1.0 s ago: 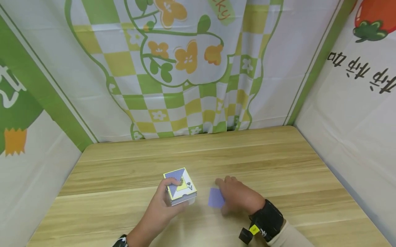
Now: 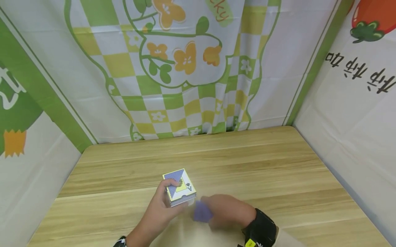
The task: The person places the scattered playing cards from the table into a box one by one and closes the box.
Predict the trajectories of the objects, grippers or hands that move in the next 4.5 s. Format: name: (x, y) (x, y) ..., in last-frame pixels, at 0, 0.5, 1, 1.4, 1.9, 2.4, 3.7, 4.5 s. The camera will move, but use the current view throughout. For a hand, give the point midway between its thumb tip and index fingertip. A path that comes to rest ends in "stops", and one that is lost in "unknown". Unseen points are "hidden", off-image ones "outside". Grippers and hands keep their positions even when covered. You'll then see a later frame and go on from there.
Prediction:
blue and yellow playing card box: (179, 187) (178, 187) (178, 186) (176, 184) (175, 182) (171, 181) (178, 184) (188, 188)
blue-backed playing card: (204, 212) (192, 245) (193, 219) (194, 214) (188, 208) (184, 202) hidden hidden
left hand: (178, 193) (176, 193) (176, 192) (175, 191) (172, 192) (168, 189) (178, 189) (187, 197)
right hand: (203, 214) outside (189, 215) (190, 208) (188, 203) (187, 200) (189, 187) (190, 185)

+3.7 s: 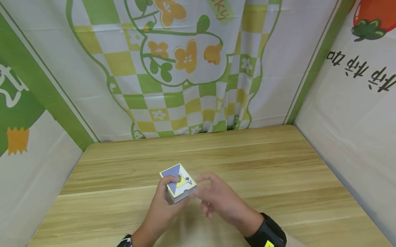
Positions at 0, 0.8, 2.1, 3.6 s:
blue and yellow playing card box: (178, 182) (189, 186) (207, 208) (203, 202)
left hand: (179, 187) (188, 195) (200, 197) (195, 186)
right hand: (189, 185) (191, 183) (202, 179) (197, 186)

